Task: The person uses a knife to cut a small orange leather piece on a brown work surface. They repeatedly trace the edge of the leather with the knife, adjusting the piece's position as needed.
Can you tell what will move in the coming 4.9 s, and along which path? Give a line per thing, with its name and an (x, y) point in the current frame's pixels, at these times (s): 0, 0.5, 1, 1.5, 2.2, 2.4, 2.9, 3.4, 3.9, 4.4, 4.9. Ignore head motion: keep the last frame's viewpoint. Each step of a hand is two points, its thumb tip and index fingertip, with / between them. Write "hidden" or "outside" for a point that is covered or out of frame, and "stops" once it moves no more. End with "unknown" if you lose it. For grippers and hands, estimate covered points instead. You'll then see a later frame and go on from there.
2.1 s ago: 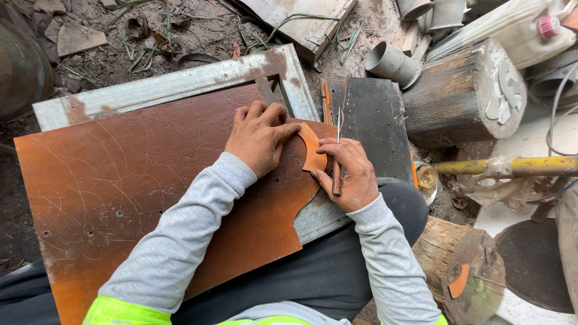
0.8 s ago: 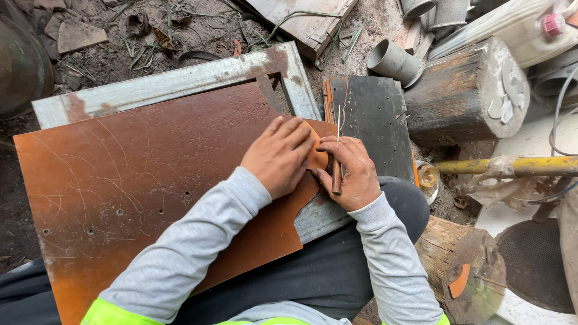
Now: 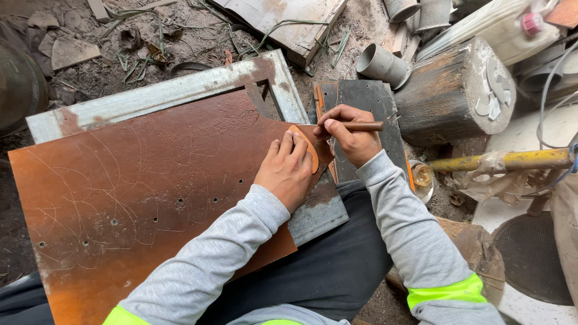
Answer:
thin wooden-handled knife: (349, 126) (349, 124) (336, 166) (336, 168) (353, 155) (344, 160) (340, 164) (340, 165) (335, 166) stops
left hand: (304, 169)/(299, 149) (301, 168)/(301, 149) (285, 165)/(298, 142) (283, 165)/(297, 142) (283, 160)/(296, 139) (291, 158)/(297, 139) (293, 159)/(295, 140) (293, 158)/(295, 139) (277, 159)/(296, 141) stops
right hand: (328, 120)/(322, 123) (329, 117)/(321, 119) (316, 172)/(319, 154) (316, 172)/(318, 155) (339, 156)/(335, 141) (327, 164)/(325, 146) (326, 165)/(321, 152) (326, 165)/(321, 154) (315, 172)/(320, 153) stops

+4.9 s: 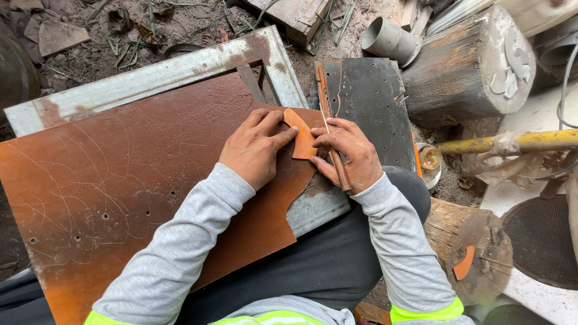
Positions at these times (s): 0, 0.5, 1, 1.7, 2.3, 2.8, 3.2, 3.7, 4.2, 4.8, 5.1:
small curved orange leather piece: (302, 134) (302, 133) (304, 135) (303, 135) (307, 134) (305, 136) (305, 134) (307, 136) (307, 137) (307, 137) (291, 123)
thin wooden-handled knife: (334, 156) (335, 156) (335, 157) (340, 154) (340, 153) (351, 103) (341, 109) (342, 118) (355, 167) (329, 194) (366, 122)
left hand: (271, 151)/(293, 128) (270, 151)/(294, 128) (278, 156)/(294, 128) (294, 156)/(293, 127) (299, 153)/(294, 130) (304, 159)/(298, 132) (303, 157)/(298, 132) (304, 155)/(299, 133) (304, 156)/(299, 133) (303, 156)/(301, 133) (314, 153)/(306, 132)
right hand: (314, 160)/(318, 144) (314, 159)/(319, 143) (315, 160)/(319, 143) (323, 159)/(320, 141) (321, 150)/(320, 138) (322, 105)/(318, 103) (314, 107)/(308, 108) (319, 113)/(310, 115) (338, 153)/(328, 153) (322, 180)/(319, 178) (332, 119)/(326, 115)

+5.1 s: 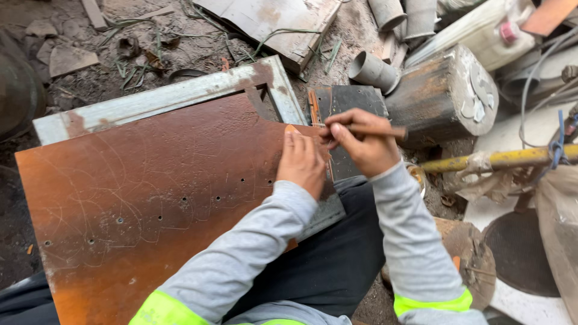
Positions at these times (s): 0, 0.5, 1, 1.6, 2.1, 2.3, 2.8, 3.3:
small curved orange leather piece: (294, 134) (296, 151) (296, 149) (293, 131) (294, 134) (304, 151) stops
thin wooden-handled knife: (363, 129) (298, 97) (295, 89) (356, 80) (350, 81) (309, 86) (288, 120) (272, 116)
left hand: (315, 160)/(308, 142) (328, 164)/(315, 145) (328, 165)/(318, 153) (319, 157)/(313, 153) (328, 155)/(315, 145) (324, 156)/(313, 137) (325, 162)/(318, 144) (329, 163)/(320, 145)
right hand: (334, 127)/(329, 124) (284, 114)/(291, 116) (281, 107)/(290, 110) (334, 85)/(332, 95) (334, 88)/(324, 99) (298, 99)/(296, 104) (283, 138)/(288, 128) (275, 129)/(277, 119)

